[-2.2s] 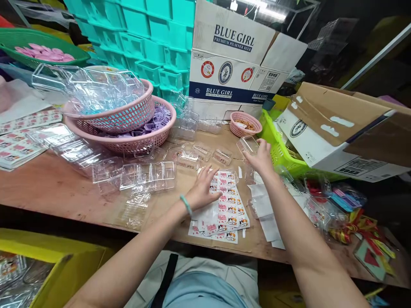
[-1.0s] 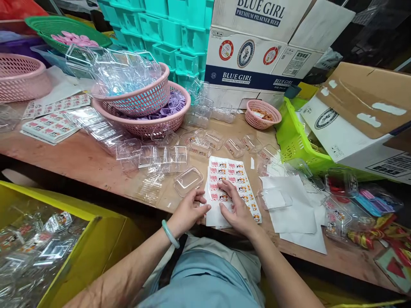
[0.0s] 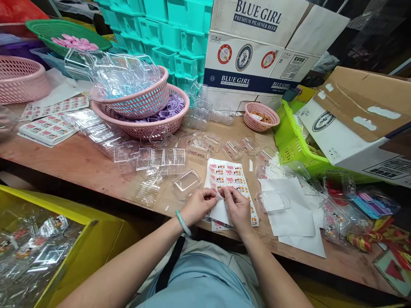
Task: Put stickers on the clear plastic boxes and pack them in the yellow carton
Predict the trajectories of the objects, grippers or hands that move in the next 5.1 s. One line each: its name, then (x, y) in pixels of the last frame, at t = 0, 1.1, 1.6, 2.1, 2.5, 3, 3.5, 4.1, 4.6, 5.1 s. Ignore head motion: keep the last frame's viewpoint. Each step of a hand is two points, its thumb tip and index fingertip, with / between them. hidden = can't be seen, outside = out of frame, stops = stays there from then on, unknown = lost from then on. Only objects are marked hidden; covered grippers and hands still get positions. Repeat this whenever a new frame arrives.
white sheet of cartoon stickers: (226, 197) (226, 194) (225, 191) (225, 191) (225, 191) (225, 191) (225, 191) (225, 191) (225, 191) (224, 185)
clear plastic box: (186, 183) (186, 183) (187, 183) (221, 176) (222, 188) (225, 181) (221, 191) (220, 191) (228, 191) (260, 144)
small cartoon sticker: (219, 193) (220, 180) (234, 184) (244, 169) (237, 173) (242, 171) (224, 192) (223, 191) (230, 194) (260, 146)
left hand: (222, 199)/(220, 202) (218, 186)/(224, 185) (187, 196)/(188, 179) (209, 177)/(215, 169) (220, 184)/(214, 176) (215, 186)/(213, 175) (214, 187)/(215, 179) (219, 191)/(216, 180) (224, 200)/(223, 179) (217, 175)/(213, 171)
right hand: (226, 190)/(220, 190) (220, 196)/(218, 184) (234, 179)/(233, 180) (237, 176)/(251, 158) (229, 194)/(240, 178) (243, 183)/(245, 174) (226, 188)/(227, 191) (224, 190)/(224, 195) (238, 202)/(232, 180) (253, 148)/(266, 137)

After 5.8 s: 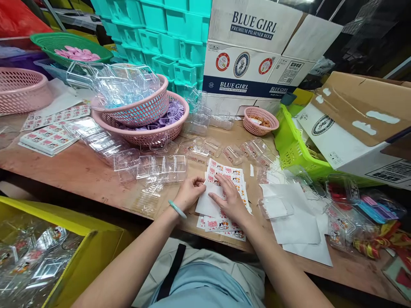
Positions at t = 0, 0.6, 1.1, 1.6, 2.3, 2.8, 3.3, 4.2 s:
white sheet of cartoon stickers: (217, 193) (221, 197) (224, 198) (226, 198) (223, 204) stops
clear plastic box: hidden hidden hidden hidden hidden (207, 119) (197, 132) (216, 196)
small cartoon sticker: hidden hidden (212, 189) (213, 192) (218, 183) (222, 147) (226, 112) (220, 196)
left hand: (209, 187)/(207, 184) (212, 190)/(213, 189) (214, 194)/(214, 195) (218, 197)/(218, 196) (218, 181)/(221, 186) (210, 181)/(213, 177) unknown
right hand: (211, 194)/(214, 175) (211, 190)/(207, 181) (214, 190)/(209, 188) (215, 193)/(209, 189) (221, 194)/(222, 178) (215, 127)/(221, 108) (207, 127)/(228, 109) (225, 193)/(224, 195)

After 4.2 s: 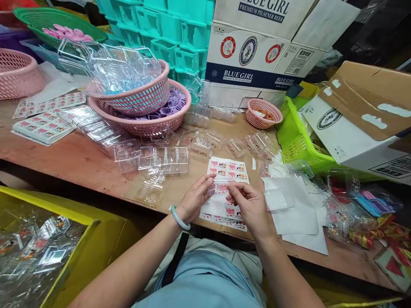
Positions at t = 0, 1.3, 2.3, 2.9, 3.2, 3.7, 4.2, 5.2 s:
clear plastic box: (222, 187) (228, 184) (277, 148) (277, 148) (277, 148) (277, 148) (277, 148) hidden
small cartoon sticker: hidden hidden hidden hidden (218, 182) (217, 180) (217, 180) (223, 165)
left hand: (214, 178)/(218, 175) (226, 191)/(226, 174) (224, 185)/(225, 184) (220, 186)/(223, 187) (221, 184)/(223, 191) (218, 185)/(221, 185) (215, 186)/(221, 183) (218, 164)/(220, 165)
right hand: (230, 185)/(228, 187) (233, 190)/(237, 174) (217, 182)/(219, 167) (222, 183)/(218, 176) (219, 187)/(214, 181) (220, 183)/(219, 176) (218, 181)/(218, 175) (233, 163)/(228, 159)

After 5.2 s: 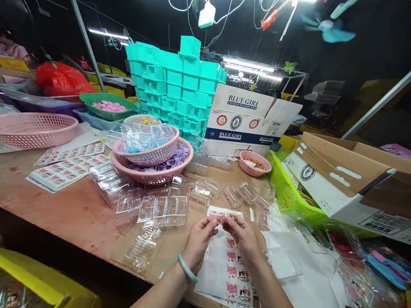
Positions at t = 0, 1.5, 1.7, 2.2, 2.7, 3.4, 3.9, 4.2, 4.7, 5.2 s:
white sheet of cartoon stickers: (225, 264) (225, 264) (225, 264) (225, 264) (225, 264) (225, 264) (225, 264) (225, 264) (225, 264) (221, 250)
clear plastic box: hidden (213, 223) (220, 228) (221, 254) (217, 258) (216, 261) (216, 255) (214, 253) (285, 231) (269, 223)
small cartoon sticker: (221, 219) (251, 210) (251, 200) (231, 225) (227, 257) (220, 258) (219, 257) (214, 254) (286, 233) hidden
left hand: (217, 219)/(218, 219) (210, 219)/(206, 216) (213, 228)/(209, 222) (205, 242)/(211, 232) (202, 245)/(208, 241) (201, 247)/(207, 242) (213, 260)/(208, 243) (211, 259)/(206, 242) (219, 245)/(213, 224) (214, 223)/(213, 221)
right hand: (231, 217)/(226, 212) (234, 239)/(253, 201) (227, 252)/(249, 205) (226, 275)/(230, 220) (222, 259)/(225, 267) (217, 257)/(220, 268) (216, 259)/(227, 279) (229, 254)/(243, 250) (280, 236)/(293, 223) (241, 221)/(253, 200)

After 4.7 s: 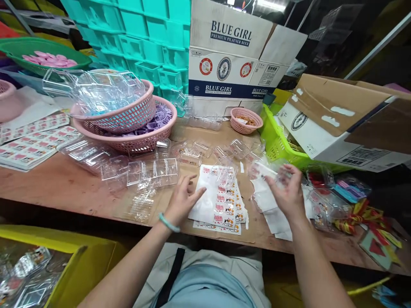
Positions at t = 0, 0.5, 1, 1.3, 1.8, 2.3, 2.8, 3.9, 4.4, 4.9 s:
white sheet of cartoon stickers: (213, 198) (213, 197) (212, 209) (209, 211) (208, 213) (208, 213) (207, 213) (209, 210) (207, 211) (204, 210)
clear plastic box: (268, 174) (256, 169) (244, 166) stops
left hand: (208, 192)/(202, 177) (204, 177)/(203, 176) (204, 185)/(206, 183) (201, 190)/(206, 185) (204, 185)/(208, 184) (205, 186)/(210, 183) (207, 186)/(210, 181) (206, 182)/(208, 180) (203, 182)/(207, 181) (201, 182)/(199, 182)
right hand: (264, 178)/(277, 166) (229, 172)/(240, 151) (206, 182)/(205, 174) (203, 182)/(201, 182) (204, 183)/(202, 181) (208, 181)/(205, 180) (209, 177)/(206, 179) (208, 176)/(205, 178) (206, 177)/(204, 178) (213, 177)/(214, 167)

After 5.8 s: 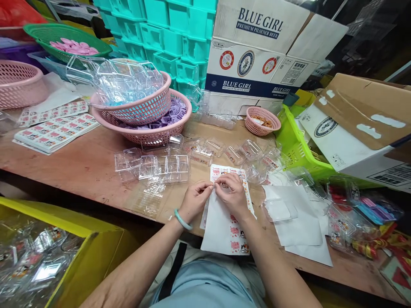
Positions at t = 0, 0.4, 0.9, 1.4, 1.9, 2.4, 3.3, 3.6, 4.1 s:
white sheet of cartoon stickers: (226, 221) (224, 205) (229, 206) stops
clear plastic box: (258, 171) (258, 171) (258, 171) (258, 171) (259, 169) (257, 173) (257, 182) stops
small cartoon sticker: (216, 184) (251, 173) (239, 190) (249, 186) hidden hidden (229, 194) stops
left hand: (215, 187)/(218, 189) (211, 180)/(210, 177) (237, 191)/(237, 189) (245, 189)/(248, 185) (240, 182)/(237, 170) (216, 184)/(219, 174) (216, 187)/(219, 183) stops
right hand: (216, 184)/(215, 185) (255, 169)/(253, 169) (248, 194)/(247, 189) (260, 184)/(253, 187) (250, 182)/(269, 150) (253, 188)/(257, 154) (237, 192)/(239, 202) (234, 196)/(236, 202) (234, 195)/(236, 202)

